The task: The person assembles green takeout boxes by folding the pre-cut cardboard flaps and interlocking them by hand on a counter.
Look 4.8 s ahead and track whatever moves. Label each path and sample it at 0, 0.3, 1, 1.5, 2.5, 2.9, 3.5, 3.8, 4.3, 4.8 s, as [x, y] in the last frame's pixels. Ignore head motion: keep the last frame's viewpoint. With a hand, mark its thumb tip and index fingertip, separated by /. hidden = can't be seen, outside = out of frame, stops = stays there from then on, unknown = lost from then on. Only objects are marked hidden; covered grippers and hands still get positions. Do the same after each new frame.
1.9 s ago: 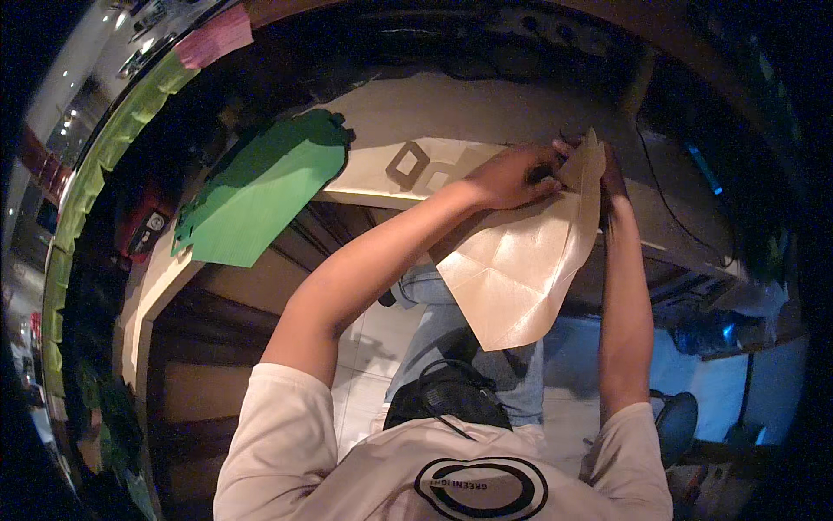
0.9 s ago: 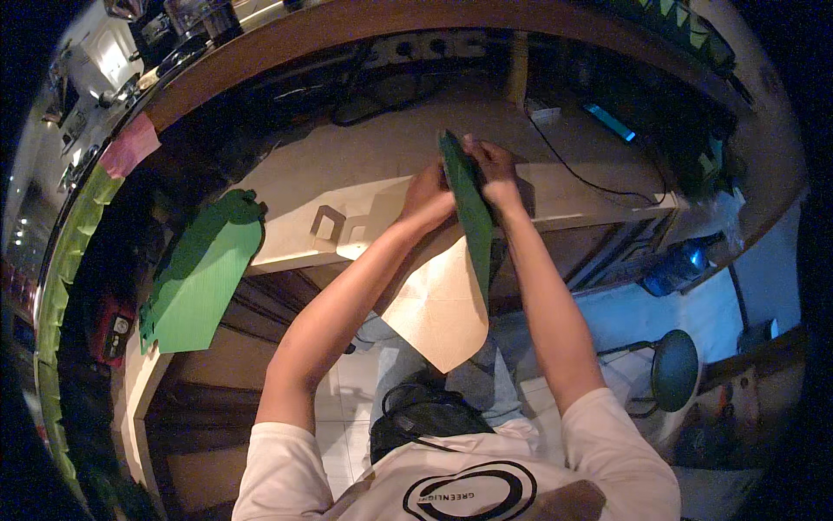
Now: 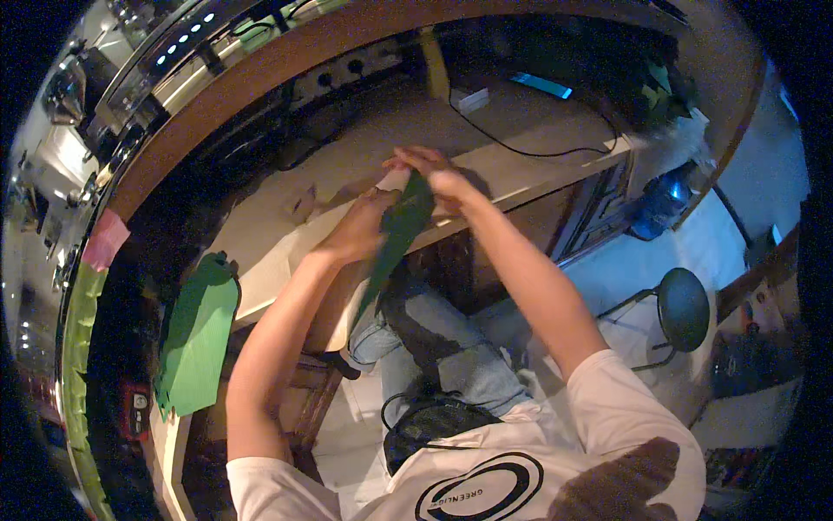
green and tan cardboard takeout box: [375, 250] [349, 256] [348, 270] [346, 245] [329, 234] [363, 272] [354, 276] [419, 289] [413, 269] [412, 273]
left hand: [407, 222]/[399, 194] [366, 257]/[362, 216] [369, 263]/[374, 220] [393, 197]/[378, 206] [388, 246]/[382, 235] [308, 216]/[318, 203] [307, 252]/[297, 238] [389, 270]/[367, 221] [392, 239]/[390, 208] [397, 232]/[390, 199]
right hand: [391, 167]/[383, 158] [413, 201]/[401, 158] [403, 211]/[404, 204] [410, 216]/[404, 205] [438, 287]/[447, 299] [439, 284]/[448, 231] [448, 296]/[457, 250] [543, 219]/[517, 206] [478, 126]/[430, 157] [436, 127]/[388, 167]

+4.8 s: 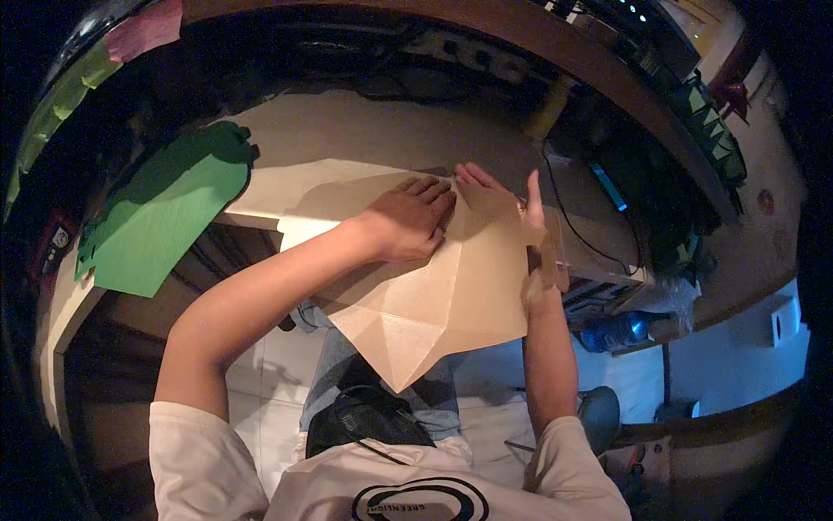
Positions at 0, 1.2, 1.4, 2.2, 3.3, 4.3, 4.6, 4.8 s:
green and tan cardboard takeout box: [427, 271] [425, 267] [424, 268] [386, 254] [396, 251] [412, 265] stops
left hand: [436, 226]/[445, 192] [441, 232]/[453, 213] [441, 232]/[454, 208] [366, 180]/[370, 158] [413, 201]/[428, 163] [430, 228]/[441, 188] [433, 228]/[444, 191] [432, 227]/[443, 197]
right hand: [537, 166]/[466, 165] [510, 173]/[463, 176] [490, 175]/[466, 190] [482, 231]/[483, 222] [489, 225]/[492, 219] [533, 151]/[459, 176] stops

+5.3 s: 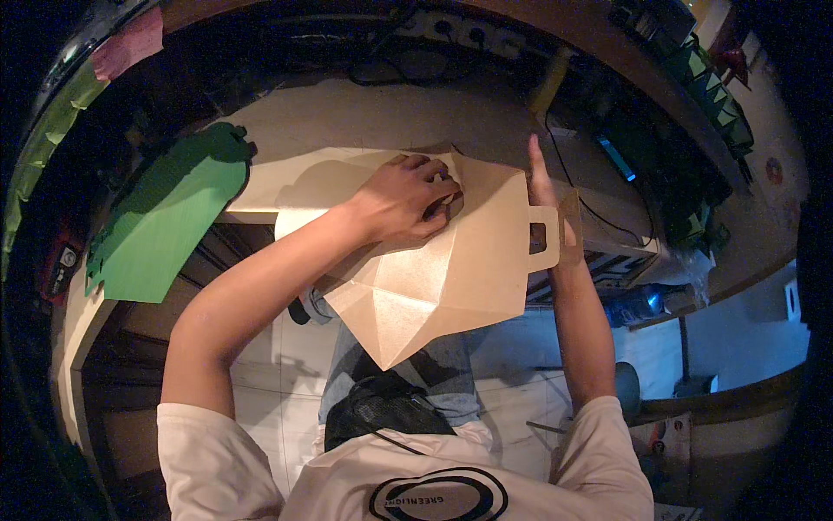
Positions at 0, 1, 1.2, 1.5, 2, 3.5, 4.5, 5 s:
green and tan cardboard takeout box: [423, 254] [389, 254] [400, 258] [387, 250] [383, 235] [366, 197] stops
left hand: [441, 211]/[456, 189] [445, 190]/[444, 168] [451, 198]/[446, 152] [441, 191]/[451, 165] [444, 176]/[452, 162] [400, 224]/[427, 184] [422, 219]/[420, 204] [422, 227]/[415, 211]
right hand: [528, 135]/[472, 164] [454, 133]/[446, 142] [471, 131]/[453, 148] [476, 130]/[451, 148] [455, 137]/[431, 133] [456, 200]/[456, 188] [473, 223]/[467, 229] [465, 242]/[465, 263]

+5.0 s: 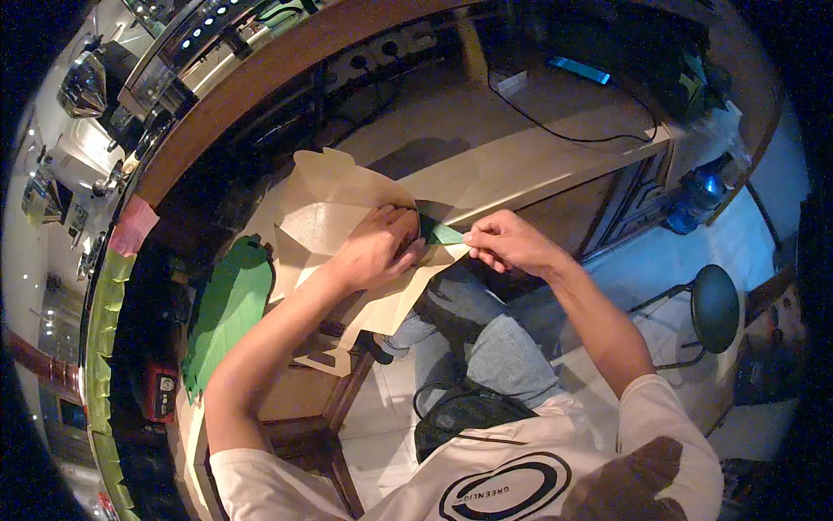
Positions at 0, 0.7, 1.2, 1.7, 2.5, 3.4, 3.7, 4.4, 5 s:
green and tan cardboard takeout box: [354, 245] [366, 240] [397, 195] [405, 198] [396, 189] [404, 195] [404, 193] [408, 198] [390, 202]
left hand: [417, 244]/[407, 234] [294, 281]/[280, 237] [324, 224]/[297, 203] [336, 219]/[306, 189] [337, 240]/[316, 204] [375, 256]/[336, 208] [376, 268]/[368, 233] [376, 229]/[336, 197] [346, 190]/[330, 182]
right hand: [462, 237]/[474, 255] [475, 229]/[453, 168] [484, 194]/[467, 133] [479, 189]/[467, 138] [475, 169]/[469, 132] [461, 200]/[453, 164] [467, 198]/[456, 162] [449, 194]/[454, 169] [412, 194]/[414, 133]

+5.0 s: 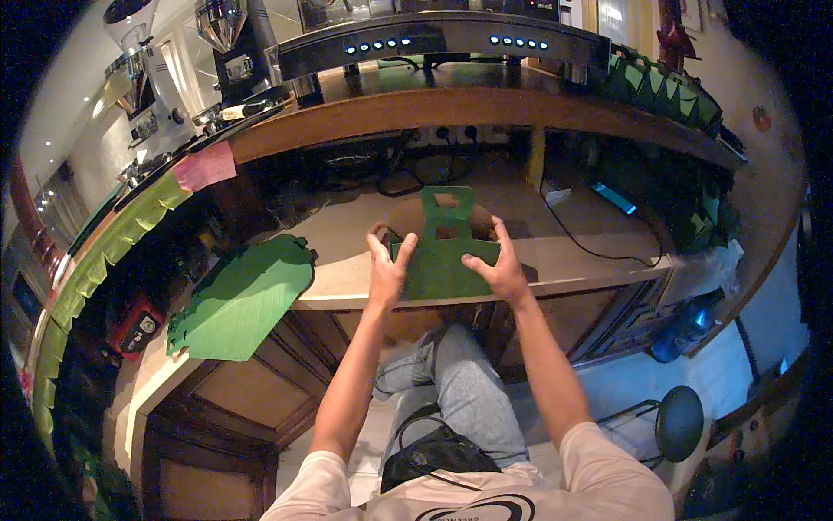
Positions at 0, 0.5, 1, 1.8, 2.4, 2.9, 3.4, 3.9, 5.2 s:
left hand: [413, 234]/[397, 223] [430, 224]/[421, 219] [434, 227]/[418, 220] [429, 225]/[420, 220] [431, 228]/[426, 224] [432, 224]/[428, 221] [435, 227]/[428, 222] [440, 241]/[437, 230] [432, 236]/[429, 221]
right hand: [464, 257]/[481, 211] [467, 236]/[495, 204] [472, 247]/[472, 223] [479, 232]/[475, 229] [479, 230]/[476, 227] [477, 232]/[475, 224] [474, 236]/[477, 226] [473, 234]/[478, 217] [466, 236]/[463, 223]

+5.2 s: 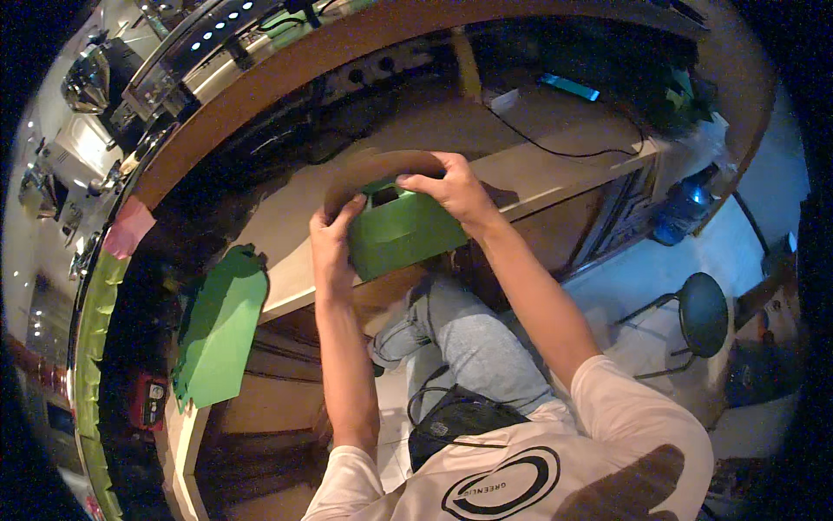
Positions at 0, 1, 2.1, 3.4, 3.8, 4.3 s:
green and tan cardboard takeout box: [401, 219] [400, 223] [400, 226] [350, 402] [331, 336] [221, 441]
left hand: [363, 196]/[358, 180] [368, 211]/[366, 195] [350, 240]/[355, 227] [337, 421]/[320, 410] [365, 371]/[288, 385] [244, 475]/[205, 459]
right hand: [401, 183]/[394, 168] [406, 183]/[400, 173] [445, 207]/[436, 195] [373, 387]/[354, 366] [364, 362]/[352, 329] [376, 414]/[325, 399]

